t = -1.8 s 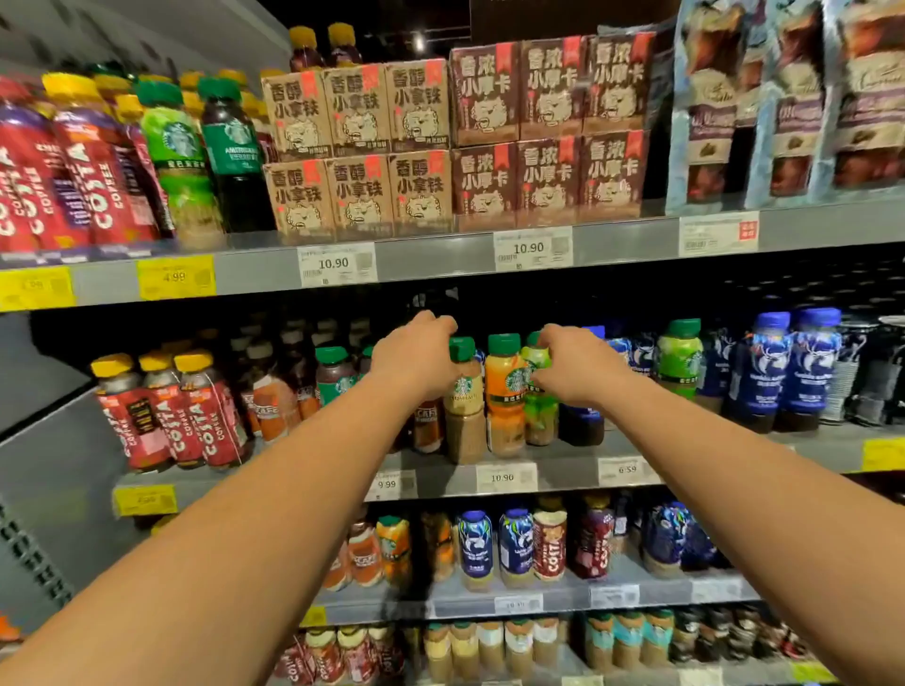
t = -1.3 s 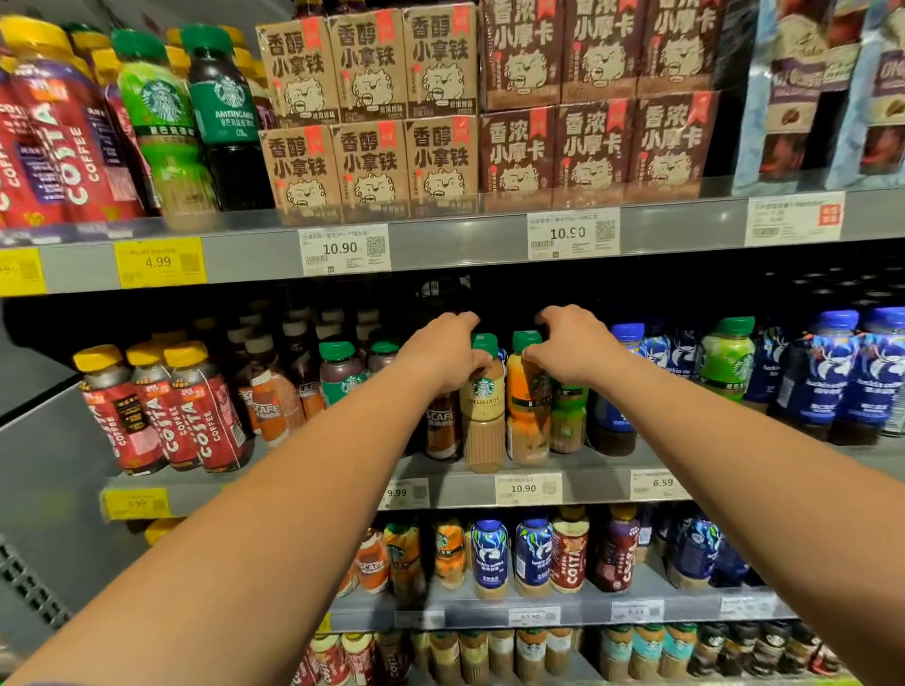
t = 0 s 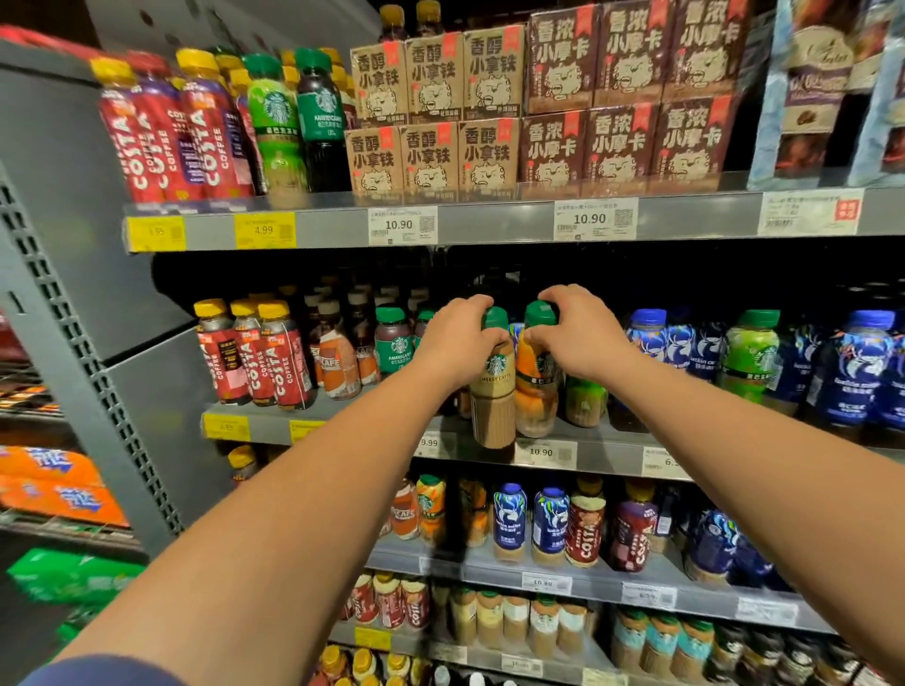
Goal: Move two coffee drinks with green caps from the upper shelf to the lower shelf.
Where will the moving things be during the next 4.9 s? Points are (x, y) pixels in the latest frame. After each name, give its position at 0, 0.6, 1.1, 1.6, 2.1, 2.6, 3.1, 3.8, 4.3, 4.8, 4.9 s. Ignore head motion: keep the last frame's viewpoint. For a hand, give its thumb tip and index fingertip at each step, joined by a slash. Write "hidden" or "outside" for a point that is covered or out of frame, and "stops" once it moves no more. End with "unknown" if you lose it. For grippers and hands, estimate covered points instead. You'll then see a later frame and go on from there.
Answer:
beige Starbucks bottle with green cap: (493, 382) (453, 421) (404, 477) (412, 550) (432, 609) (422, 578) (416, 546) (419, 541) (434, 537) (439, 527) (440, 525)
orange Starbucks bottle with green cap: (536, 372) (508, 404) (472, 471) (481, 564) (489, 613) (479, 583) (460, 529) (464, 518) (475, 517) stops
left hand: (507, 327)/(487, 291) (463, 372)/(449, 332) (416, 433)/(415, 392) (422, 513)/(427, 467) (446, 573)/(449, 515) (432, 544)/(436, 499) (419, 523)/(418, 490) (423, 515)/(423, 482) (436, 513)/(433, 483) (442, 497)/(441, 462) (443, 495)/(442, 461)
right hand: (524, 325)/(541, 285) (498, 356)/(521, 321) (467, 424)/(492, 394) (475, 520)/(508, 479) (486, 570)/(520, 529) (474, 551)/(502, 514) (461, 508)/(476, 477) (465, 491)/(479, 484) (477, 487)/(492, 486) (476, 484)/(489, 464) (477, 483)/(492, 464)

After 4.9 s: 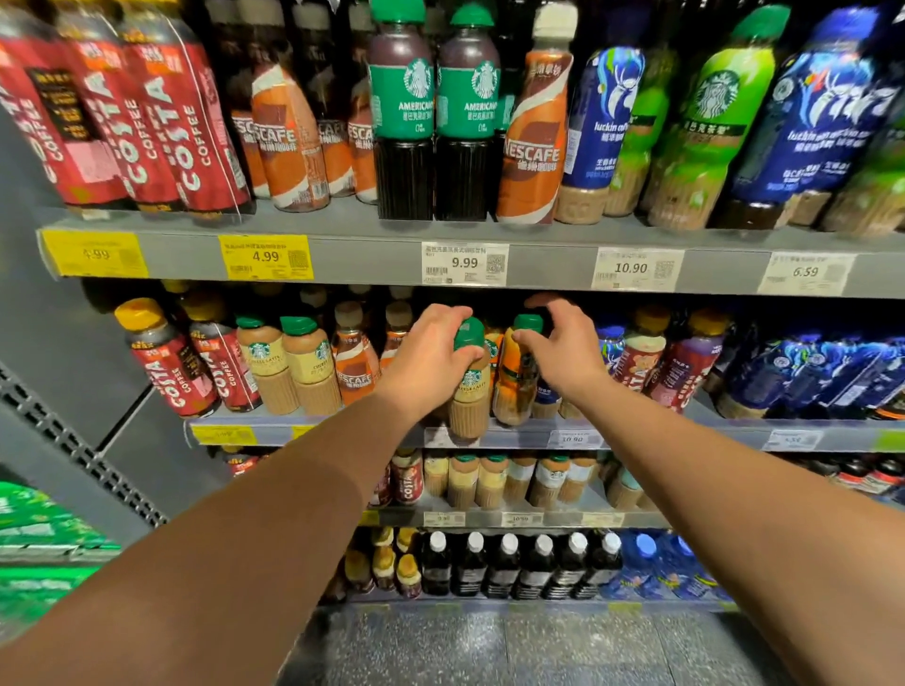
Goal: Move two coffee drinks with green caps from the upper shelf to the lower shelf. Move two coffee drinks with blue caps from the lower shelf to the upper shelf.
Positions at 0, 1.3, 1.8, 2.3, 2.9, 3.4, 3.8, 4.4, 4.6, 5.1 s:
beige Starbucks bottle with green cap: (471, 382) (501, 376) (504, 379) (503, 386) (585, 375) (590, 371) (591, 374) (583, 362) stops
blue Luckin coffee bottle: (575, 372) (575, 372) (608, 368) (612, 385) (686, 429) (709, 434) (736, 432) (800, 401) (886, 446) outside
blue Luckin coffee bottle: (611, 349) (605, 381) (616, 383) (622, 392) (703, 445) (716, 449) (732, 447) (789, 445) (868, 486) outside
left hand: (480, 340)/(469, 298) (518, 331)/(502, 294) (526, 338)/(510, 297) (525, 348)/(513, 302) (609, 331)/(599, 289) (618, 334)/(601, 304) (601, 349)/(595, 318) (702, 433)/(688, 372) (759, 456)/(735, 379) outside/(879, 322)
right hand: (516, 326)/(531, 303) (567, 314)/(584, 319) (559, 333)/(589, 332) (571, 361)/(605, 347) (635, 400)/(673, 384) (650, 383)/(679, 363) (654, 380)/(682, 361) (698, 369)/(728, 347) (766, 385)/(782, 358) outside

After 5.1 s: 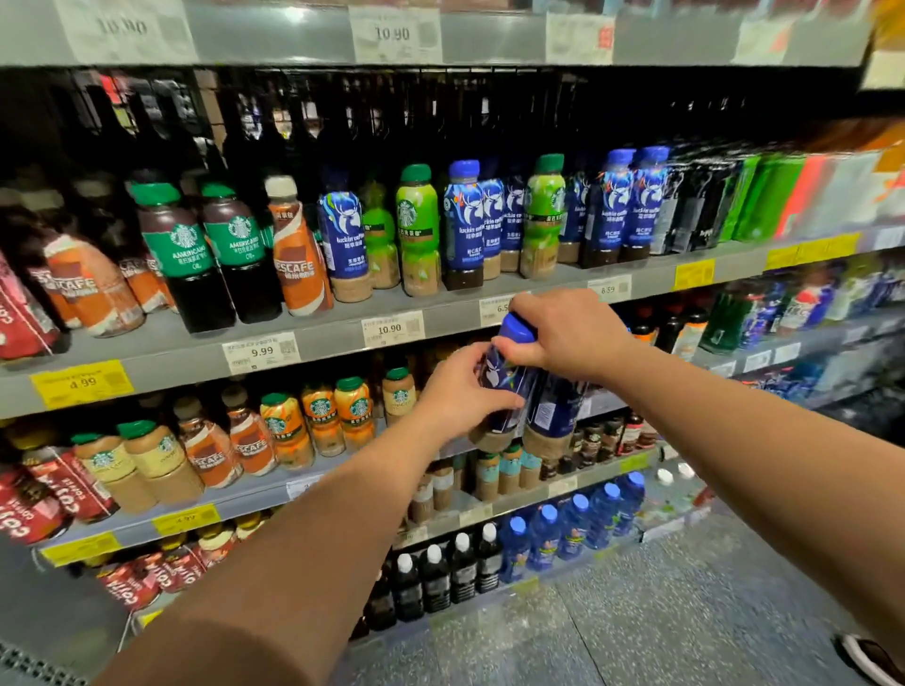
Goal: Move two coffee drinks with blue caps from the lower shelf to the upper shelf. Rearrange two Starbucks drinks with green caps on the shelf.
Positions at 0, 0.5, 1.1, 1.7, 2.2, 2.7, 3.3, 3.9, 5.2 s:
blue Luckin coffee bottle: (505, 382) (559, 248) (533, 212) (531, 207) (524, 213) (512, 218) stops
blue Luckin coffee bottle: (557, 399) (606, 259) (608, 211) (610, 209) (587, 221) (581, 218) (579, 218) (582, 207) (582, 207)
left hand: (524, 400)/(506, 344) (585, 256)/(538, 229) (567, 208)/(515, 199) (562, 203)/(519, 199) (549, 211)/(508, 205) (536, 222)/(492, 205) (528, 246)/(487, 230) (469, 203)/(414, 204) (462, 221)/(434, 201)
right hand: (491, 336)/(525, 318) (555, 177)/(562, 158) (582, 113)/(590, 123) (582, 124)/(602, 134) (555, 138)/(570, 150) (584, 180)/(589, 151) (563, 242)/(593, 220) (546, 179)/(566, 163) (538, 194)/(558, 184)

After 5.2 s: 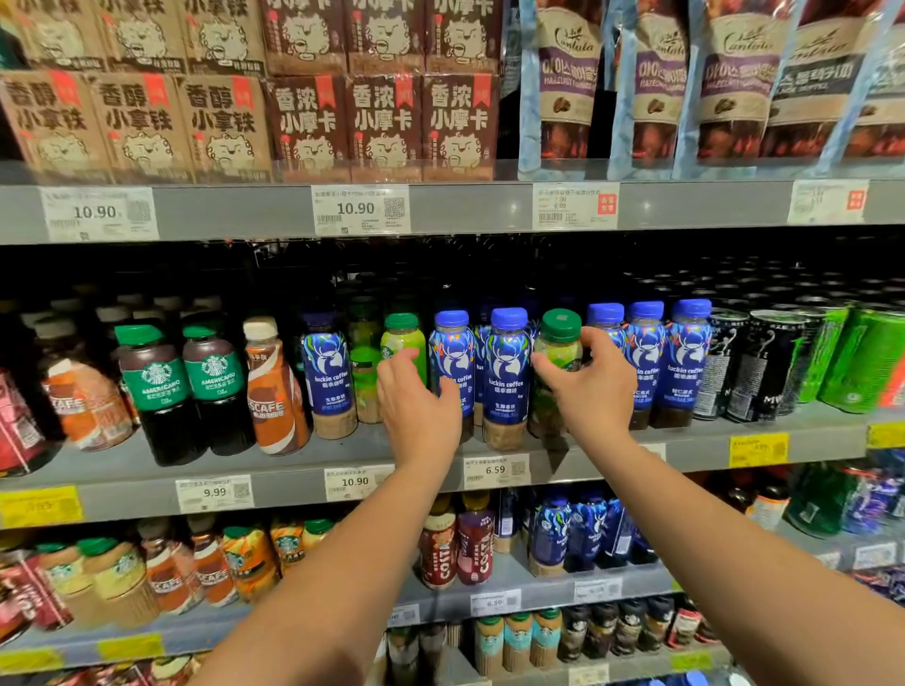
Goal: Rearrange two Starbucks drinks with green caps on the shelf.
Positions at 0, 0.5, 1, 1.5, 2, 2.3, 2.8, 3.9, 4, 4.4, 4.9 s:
green Starbucks bottle with green cap: (556, 376) (566, 378) (462, 412) (380, 375) (362, 375) (371, 383) (368, 384) stops
blue Luckin coffee bottle: (328, 375) (328, 375) (328, 375) (328, 375) (328, 375) (328, 375) (328, 375) (328, 375) (328, 375) (316, 380) (310, 379)
left hand: (445, 375)/(417, 350) (534, 392)/(501, 349) (479, 439)/(437, 382) (405, 394)/(363, 352) (377, 389)/(349, 361) (376, 400)/(353, 371) (346, 383)/(340, 374) (258, 357)/(261, 344) (254, 360)/(259, 344) (264, 374)/(261, 340) (315, 407)/(301, 367)
right hand: (536, 352)/(564, 340) (545, 342)/(580, 323) (432, 380)/(470, 355) (392, 437)/(397, 408) (353, 416)/(365, 397) (362, 421)/(377, 411) (354, 402)/(372, 396) (294, 338)/(301, 300) (295, 335)/(306, 301) (275, 336)/(294, 309) (263, 322)/(290, 296)

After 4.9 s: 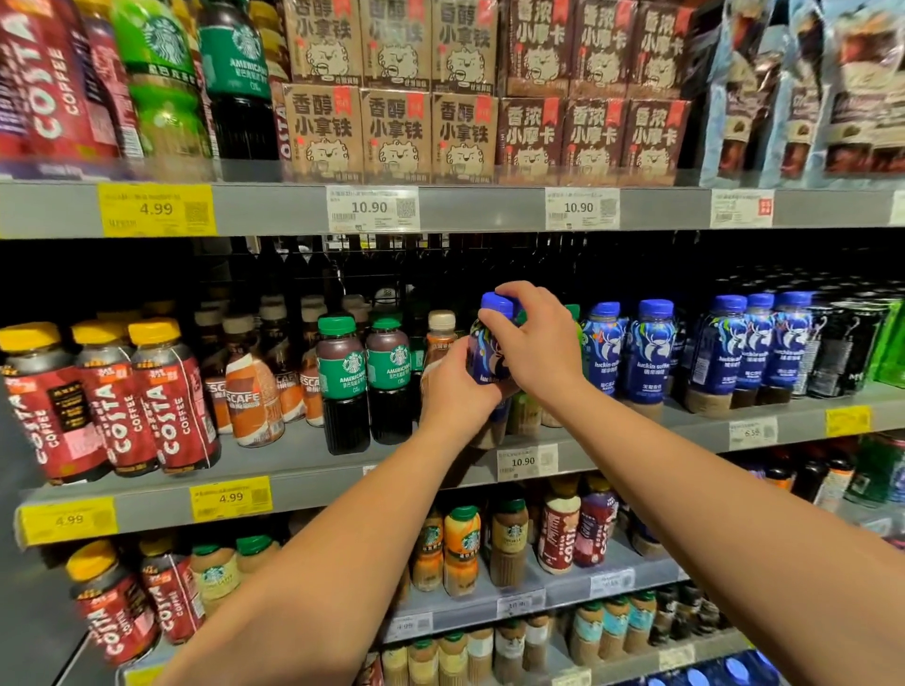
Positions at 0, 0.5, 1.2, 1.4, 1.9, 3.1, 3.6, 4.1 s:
blue Luckin coffee bottle: (489, 365) (521, 374) (716, 358) (748, 363) (710, 347) (698, 356) (723, 351) (723, 351)
left hand: (521, 385)/(495, 352) (551, 383)/(524, 353) (683, 331)/(687, 354) (665, 353)/(673, 362) (655, 350)/(641, 364) (637, 368)/(657, 385) (606, 348)/(584, 335) (607, 355)/(576, 335)
right hand: (483, 308)/(496, 286) (527, 435)/(528, 392) (690, 401)/(706, 377) (726, 388)/(741, 366) (692, 381)/(701, 363) (671, 391)/(691, 372) (639, 398)/(663, 395) (641, 394)/(658, 389)

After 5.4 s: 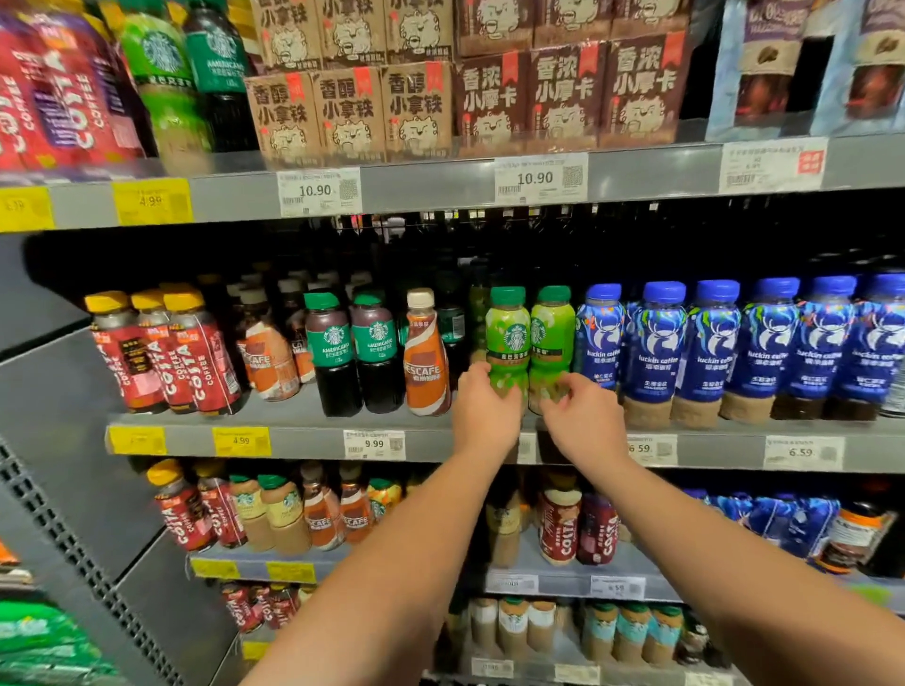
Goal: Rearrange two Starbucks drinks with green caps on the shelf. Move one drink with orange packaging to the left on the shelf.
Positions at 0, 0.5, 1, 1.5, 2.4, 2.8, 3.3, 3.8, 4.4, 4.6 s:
orange Nescafe bottle with cream cap: (426, 354) (426, 354) (427, 353) (426, 350) (292, 353) (262, 339) (291, 354) (281, 355) stops
left hand: (515, 382)/(497, 366) (458, 361)/(459, 351) (337, 372)/(336, 371) (343, 358)/(349, 372) (231, 346)/(273, 361) (221, 330)/(258, 347) (212, 332)/(268, 359) (223, 338)/(277, 360) (233, 344)/(282, 363) (234, 345)/(283, 364)
right hand: (546, 392)/(553, 381) (484, 377)/(483, 370) (401, 376)/(435, 356) (398, 383)/(432, 353) (258, 397)/(302, 356) (242, 371)/(254, 348) (270, 385)/(290, 363) (277, 382)/(287, 363) (280, 384)/(278, 377) (279, 385)/(271, 384)

